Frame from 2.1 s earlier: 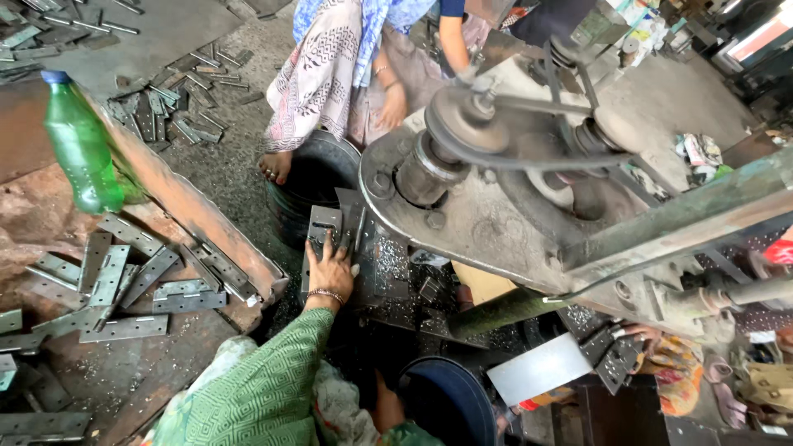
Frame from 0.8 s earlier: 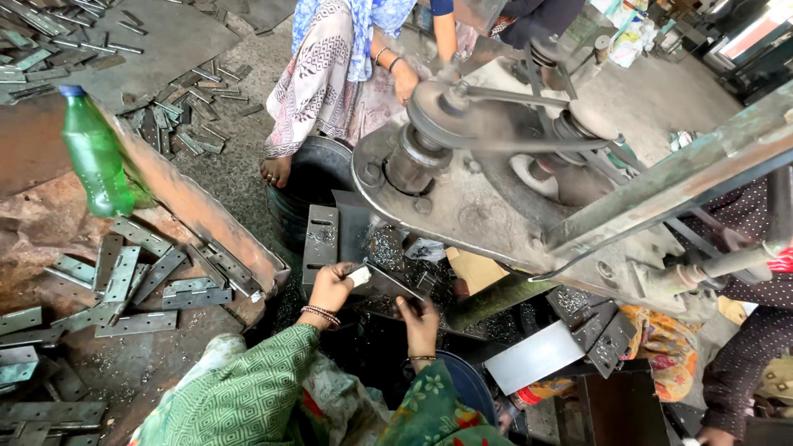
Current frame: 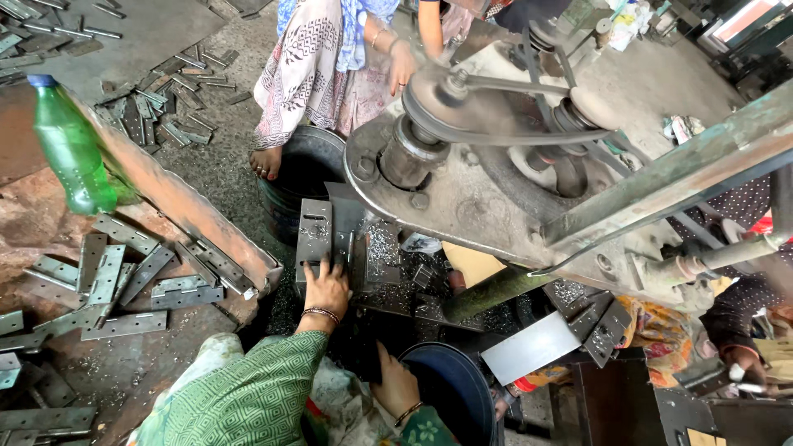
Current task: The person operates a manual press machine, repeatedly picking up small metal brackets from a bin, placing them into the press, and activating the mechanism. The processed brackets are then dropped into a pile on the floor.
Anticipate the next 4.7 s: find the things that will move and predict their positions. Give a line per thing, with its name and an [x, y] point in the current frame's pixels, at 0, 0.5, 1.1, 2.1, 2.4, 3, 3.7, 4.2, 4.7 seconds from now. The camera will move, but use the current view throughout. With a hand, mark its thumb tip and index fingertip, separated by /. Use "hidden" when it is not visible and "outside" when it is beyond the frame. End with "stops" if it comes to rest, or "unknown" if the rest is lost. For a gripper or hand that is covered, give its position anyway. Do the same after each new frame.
steel hinge with holes: [351, 254] [349, 245] [351, 232] [350, 214] [348, 225] [348, 225] [348, 225] [348, 225] [341, 210]
steel hinge with holes: [125, 325] [125, 325] [125, 325] [125, 325] [125, 325] [135, 323] [139, 340] [265, 285] [347, 266]
left hand: [348, 293]/[341, 275] [352, 273]/[339, 269] [351, 259]/[344, 259] [355, 252]/[340, 234] [253, 263]/[245, 252] [173, 315]/[171, 299] [123, 341]/[126, 309] [252, 287]/[252, 251] [330, 278]/[336, 252]
right hand: [372, 384]/[382, 344] [373, 377]/[384, 341] [374, 382]/[388, 348] [366, 385]/[376, 345] [375, 376]/[386, 345] [379, 378]/[394, 341] [369, 371]/[379, 342] [367, 368]/[374, 342] [366, 378]/[381, 344]

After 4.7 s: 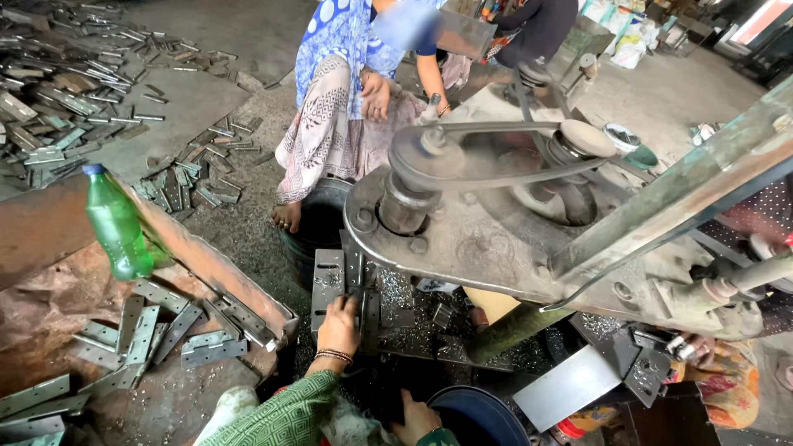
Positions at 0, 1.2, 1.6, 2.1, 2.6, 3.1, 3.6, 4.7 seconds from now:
steel hinge with holes: [362, 310] [369, 302] [367, 286] [365, 291] [363, 291] [360, 282] [366, 274] [365, 270]
left hand: [348, 323]/[353, 296] [376, 337]/[363, 323] [376, 319]/[364, 311] [371, 330]/[365, 320] [370, 327]/[365, 315] [370, 319]/[365, 310] [377, 306]/[368, 299] [377, 309]/[366, 294]
right hand: [392, 426]/[406, 388] [386, 442]/[403, 393] [401, 431]/[415, 392] [406, 425]/[416, 387] [401, 434]/[415, 391] [390, 440]/[404, 401] [404, 440]/[415, 401] [408, 440]/[417, 393]

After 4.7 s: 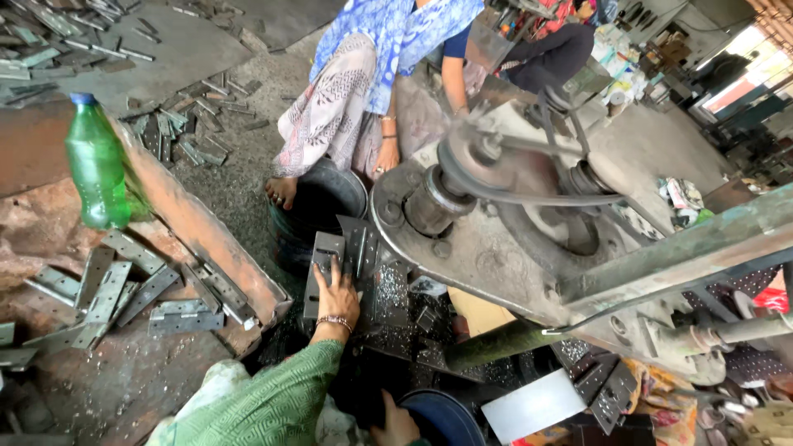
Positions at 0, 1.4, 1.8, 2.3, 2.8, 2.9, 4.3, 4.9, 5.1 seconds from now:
steel hinge with holes: [361, 253] [354, 289] [402, 318] [361, 291] [359, 277] [359, 274] [359, 252] [358, 245] [358, 245]
steel hinge with holes: [185, 317] [185, 317] [185, 317] [185, 317] [185, 317] [185, 317] [185, 317] [185, 317] [162, 320]
left hand: [361, 294]/[350, 276] [353, 329]/[355, 315] [372, 306]/[377, 292] [360, 335]/[356, 310] [361, 318]/[350, 300] [360, 318]/[350, 300] [358, 297]/[346, 281] [315, 273]/[296, 268] [221, 300]/[205, 297]
right hand: [369, 428]/[383, 382] [364, 401]/[381, 368] [408, 331]/[414, 321] [372, 343]/[367, 310] [363, 417]/[379, 375] [357, 419]/[376, 376] [367, 415]/[382, 380] stops

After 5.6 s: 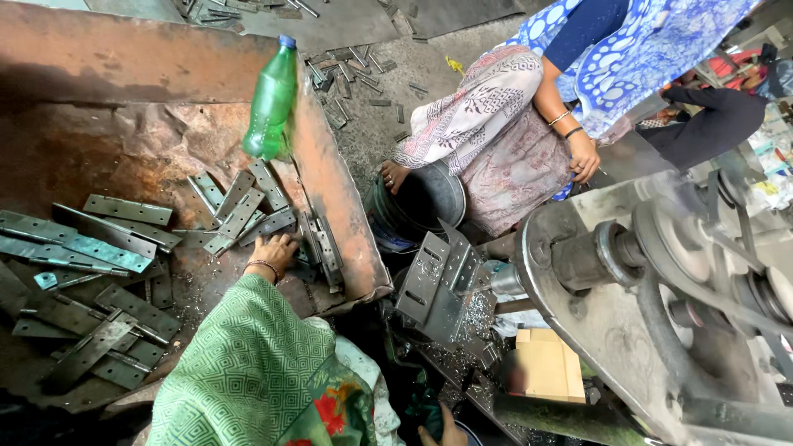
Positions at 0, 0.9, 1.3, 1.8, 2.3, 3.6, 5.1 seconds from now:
steel hinge with holes: [295, 254] [268, 276] [403, 271] [445, 310] [441, 299] [444, 297] [459, 266]
left hand: [281, 268]/[296, 244] [262, 279]/[256, 251] [402, 290]/[404, 264] [427, 348]/[431, 328] [426, 343]/[434, 323] [433, 336]/[428, 318] [444, 306]/[438, 289]
right hand: [418, 426]/[443, 392] [412, 417]/[435, 391] [410, 415]/[433, 388] [413, 411]/[436, 383] [415, 413]/[438, 385] [401, 422]/[427, 392] [406, 417]/[430, 389]

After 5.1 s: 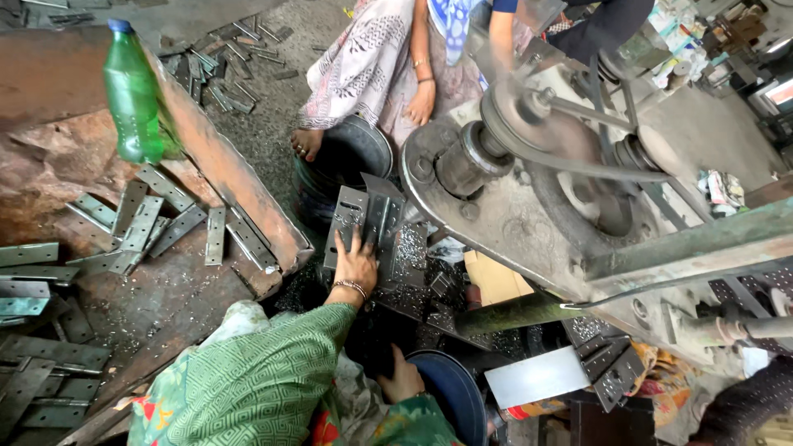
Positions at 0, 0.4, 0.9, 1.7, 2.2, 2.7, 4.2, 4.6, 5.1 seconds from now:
steel hinge with holes: [382, 223] [386, 223] [378, 243] [410, 289] [377, 268] [379, 249] [380, 233] [382, 227] [385, 219]
left hand: [377, 265]/[369, 251] [379, 260]/[369, 247] [371, 286]/[365, 277] [379, 276]/[386, 261] [374, 301]/[364, 281] [372, 292]/[370, 271] [373, 264]/[369, 258] [374, 270]/[368, 260] [378, 262]/[369, 250]
right hand: [377, 377]/[394, 345] [364, 385]/[381, 348] [381, 369]/[399, 340] [412, 309]/[417, 296] [388, 311]/[389, 283] [366, 379]/[390, 353] [378, 385]/[394, 355] [365, 391]/[385, 355] [368, 392]/[387, 358]

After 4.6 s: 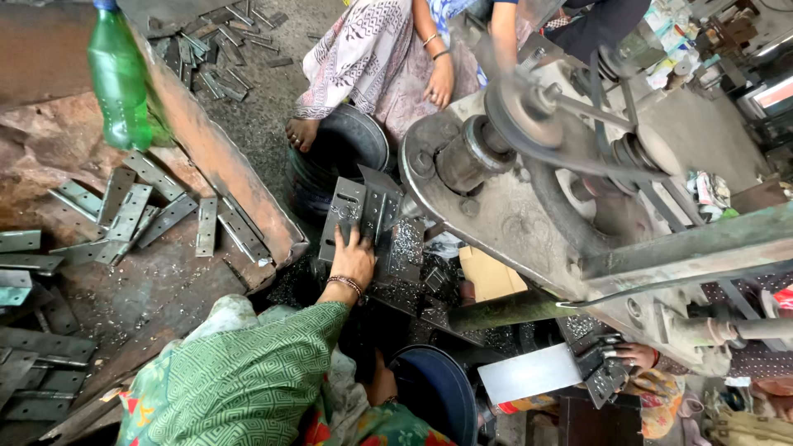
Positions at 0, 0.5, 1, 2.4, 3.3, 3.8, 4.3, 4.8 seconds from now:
steel hinge with holes: [379, 216] [382, 208] [377, 209] [377, 209] [381, 204] [382, 195] [382, 193] [378, 179]
steel hinge with holes: [207, 227] [207, 227] [207, 227] [207, 220] [373, 252] [375, 243] [373, 242] [381, 232]
left hand: [370, 259]/[364, 249] [374, 251]/[365, 238] [317, 219]/[308, 198] [193, 237]/[175, 218] [367, 290]/[364, 269] [364, 275]/[363, 266] [374, 274]/[364, 261] [373, 263]/[365, 253]
right hand: [357, 379]/[378, 343] [360, 380]/[379, 347] [373, 370]/[390, 340] [371, 362]/[388, 333] [376, 358]/[393, 328] [378, 361]/[396, 329] [366, 369]/[385, 336] [360, 376]/[380, 345]

